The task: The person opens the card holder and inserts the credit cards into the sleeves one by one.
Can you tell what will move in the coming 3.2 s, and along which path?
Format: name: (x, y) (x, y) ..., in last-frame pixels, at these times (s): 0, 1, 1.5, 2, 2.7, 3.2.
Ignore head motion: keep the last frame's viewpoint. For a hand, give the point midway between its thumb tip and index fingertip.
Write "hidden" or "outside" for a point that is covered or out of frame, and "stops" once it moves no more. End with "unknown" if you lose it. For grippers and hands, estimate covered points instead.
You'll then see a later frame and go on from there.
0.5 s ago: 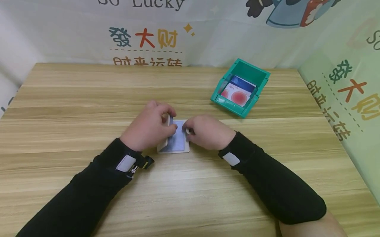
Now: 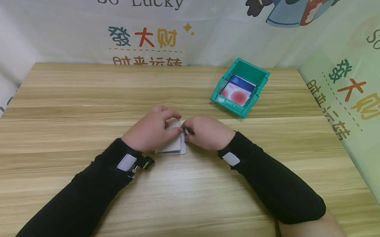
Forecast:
left hand: (177, 125) (177, 132) stops

